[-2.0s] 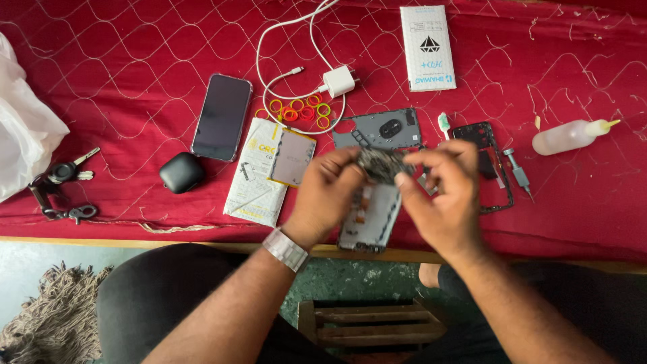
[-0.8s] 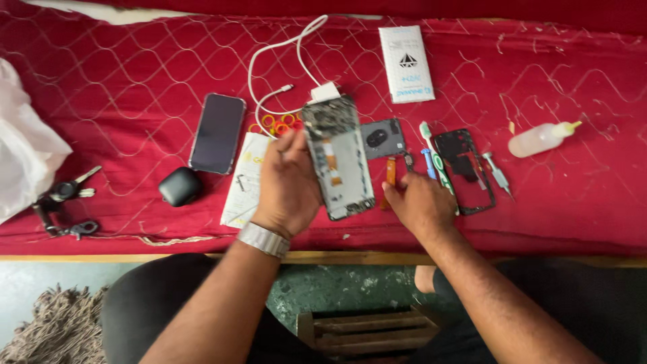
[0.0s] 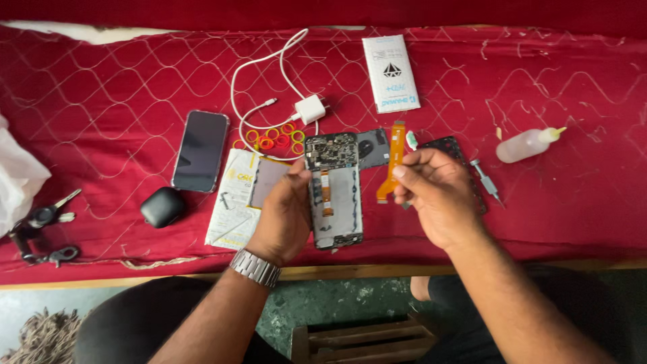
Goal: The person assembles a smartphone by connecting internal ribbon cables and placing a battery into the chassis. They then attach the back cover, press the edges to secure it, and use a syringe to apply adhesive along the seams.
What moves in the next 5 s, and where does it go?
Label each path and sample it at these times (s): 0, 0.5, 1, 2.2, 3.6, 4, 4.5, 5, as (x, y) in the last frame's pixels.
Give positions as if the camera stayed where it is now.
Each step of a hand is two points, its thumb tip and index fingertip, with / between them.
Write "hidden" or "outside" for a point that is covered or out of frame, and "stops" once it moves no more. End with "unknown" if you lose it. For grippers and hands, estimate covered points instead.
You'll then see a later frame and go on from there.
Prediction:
open smartphone chassis: (335, 190) (345, 217) (346, 218) (338, 197) (351, 212) stops
orange ribbon cable: (393, 164) (377, 170) (382, 172) (354, 216) (357, 225) stops
left hand: (305, 172)/(326, 153) (365, 208)/(367, 210) (365, 209)/(368, 212) (338, 183)/(340, 173) (356, 200)/(355, 184) (356, 202)/(355, 185) (356, 201)/(355, 184) (355, 208)/(353, 187)
right hand: (402, 170)/(407, 162) (384, 182)/(389, 171) (392, 169)/(387, 169) (356, 205)/(356, 202) (366, 192)/(369, 184) stops

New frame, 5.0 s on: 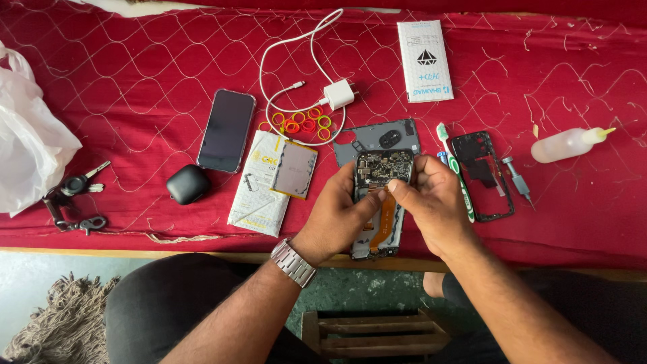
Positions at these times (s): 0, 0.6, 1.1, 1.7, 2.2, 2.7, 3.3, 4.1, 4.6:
open smartphone chassis: (380, 204) (342, 169) (354, 156) (387, 211) (389, 215) (388, 217) (389, 219) stops
orange ribbon cable: (385, 218) (356, 180) (364, 159) (382, 203) (384, 207) (383, 208) (384, 211) (384, 213) (385, 216)
left hand: (383, 197)/(382, 176) (339, 146)/(333, 137) (316, 131)/(330, 128) (394, 200)/(396, 199) (397, 202)/(399, 202) (397, 203)/(398, 201) (399, 205)/(400, 205) (399, 204)/(399, 206) (403, 209)/(401, 208)
right hand: (392, 183)/(395, 170) (389, 191)/(374, 198) (403, 182)/(399, 165) (416, 164)/(403, 153) (404, 177)/(398, 157) (405, 175)/(396, 167) (406, 177)/(397, 168) (408, 177)/(398, 169) (405, 180)/(400, 174)

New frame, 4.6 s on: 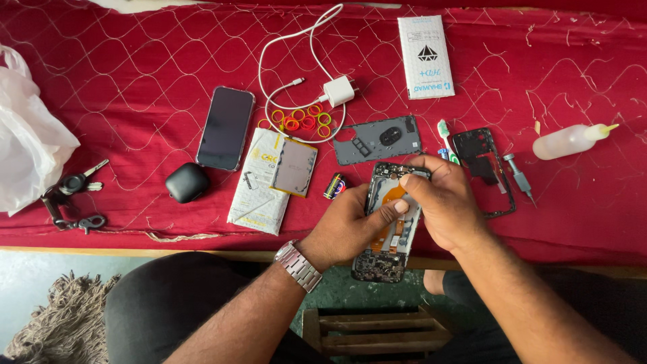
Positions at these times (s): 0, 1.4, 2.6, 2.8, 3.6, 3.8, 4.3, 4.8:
open smartphone chassis: (391, 221) (391, 221) (390, 223) (391, 220) (280, 126) (282, 126) (291, 106) (361, 117)
orange ribbon cable: (385, 215) (387, 214) (385, 215) (385, 212) (266, 121) (269, 120) (277, 97) (362, 111)
yellow-edged phone battery: (294, 167) (294, 167) (294, 167) (294, 167) hidden hidden hidden (475, 191)
left hand: (404, 208)/(402, 207) (403, 205)/(401, 209) (402, 209)/(401, 209) (401, 203)/(405, 198) (234, 116)/(284, 100) (244, 115)/(286, 105) (300, 146)/(292, 98) (334, 163)/(312, 127)
right hand: (406, 179)/(400, 172) (411, 178)/(402, 169) (404, 180)/(398, 173) (405, 172)/(398, 166) (296, 170)/(300, 138) (293, 163)/(298, 130) (328, 160)/(324, 136) (483, 162)/(450, 163)

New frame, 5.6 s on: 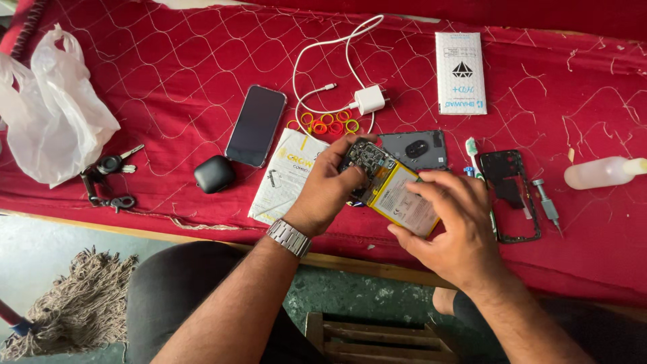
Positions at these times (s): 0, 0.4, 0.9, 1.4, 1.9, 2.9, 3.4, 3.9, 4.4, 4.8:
open smartphone chassis: (396, 190) (393, 194) (390, 193) (407, 210) (412, 214) (412, 216) (412, 216) (411, 217) (376, 194) (358, 176)
yellow-edged phone battery: (406, 200) (403, 202) (399, 204) (409, 226) (414, 230) (413, 230) (414, 230) (414, 231) (384, 214) (370, 197)
left hand: (363, 173)/(377, 139) (377, 188)/(380, 147) (368, 164)/(362, 138) (408, 222)/(410, 181) (413, 227)/(420, 185) (413, 229)/(420, 187) (413, 231)/(420, 189) (411, 230)/(419, 188) (385, 186)/(377, 165) (365, 153)/(358, 144)
right hand: (395, 230)/(412, 185) (389, 235)/(405, 188) (418, 206)/(409, 190) (442, 196)/(427, 182) (437, 196)/(424, 187) (436, 196)/(425, 189) (435, 196)/(422, 192) (430, 198)/(422, 193) (500, 180)/(498, 167) (537, 220)/(537, 218)

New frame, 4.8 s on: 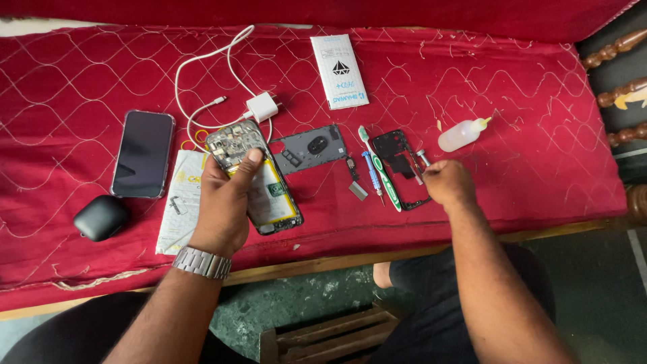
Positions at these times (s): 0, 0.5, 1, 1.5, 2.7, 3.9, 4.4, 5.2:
open smartphone chassis: (255, 177) (209, 162) (276, 203) (275, 212) (261, 146) (268, 146) (264, 145) (270, 148)
yellow-edged phone battery: (265, 193) (224, 171) (282, 213) (281, 222) (268, 156) (273, 158) (270, 155) (278, 159)
black phone midframe: (401, 169) (401, 169) (391, 129) (354, 130) (382, 153) stops
small black speaker module: (352, 168) (352, 168) (352, 168) hidden (358, 148) (340, 167) (316, 190) (298, 198)
small battery cell with colorful round piece: hidden (269, 201) (249, 196) (230, 191) (209, 181) stops
left hand: (254, 153)/(246, 146) (185, 138)/(181, 133) (272, 174)/(272, 167) (271, 189)/(269, 184) (249, 181)/(259, 131) (250, 189)/(264, 132) (259, 200)/(253, 132) (269, 211)/(258, 133)
right hand: (427, 176)/(427, 174) (425, 160)/(428, 171) (405, 141)/(405, 143) (387, 145)/(359, 131) (356, 153)/(361, 150) (352, 167)/(359, 165) (329, 183)/(323, 178) (316, 190)/(315, 186)

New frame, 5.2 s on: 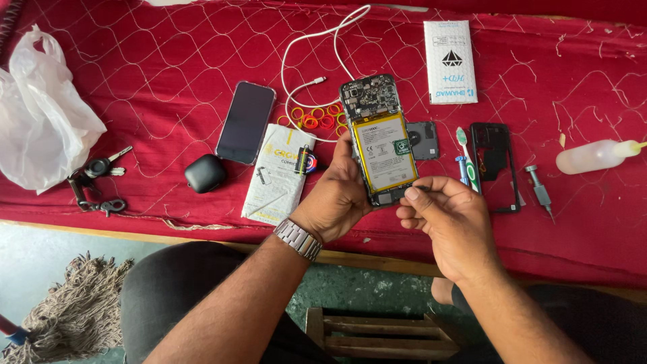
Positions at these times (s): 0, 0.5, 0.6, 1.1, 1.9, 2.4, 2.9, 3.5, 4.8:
open smartphone chassis: (379, 140) (384, 147) (383, 145) (388, 136) (388, 133) (174, 70) (381, 142) (399, 195) (408, 200)
yellow-edged phone battery: (384, 153) (388, 157) (387, 156) (392, 150) (394, 149) (184, 71) (375, 153) (392, 194) (391, 201)
small black speaker module: (392, 196) (396, 200) (394, 198) (401, 193) (409, 193) (232, 80) (358, 191) (358, 190) (369, 201)
gray precision screwdriver: (540, 190) (540, 190) (540, 190) (540, 190) (540, 190) hidden hidden (551, 171) (388, 191)
left hand: (364, 204)/(368, 123) (375, 204)/(373, 131) (378, 201)/(372, 127) (385, 199)/(375, 121) (403, 195)/(381, 126) (222, 81)/(178, 67) (365, 183)/(369, 144) (369, 180)/(364, 192) (359, 183)/(355, 178)
right hand: (414, 192)/(414, 188) (407, 195)/(409, 189) (406, 191)/(419, 178) (428, 185)/(421, 175) (428, 188)/(419, 173) (498, 154)/(497, 145) (497, 175)/(494, 167) (536, 172)/(548, 173) (390, 200)/(394, 186)

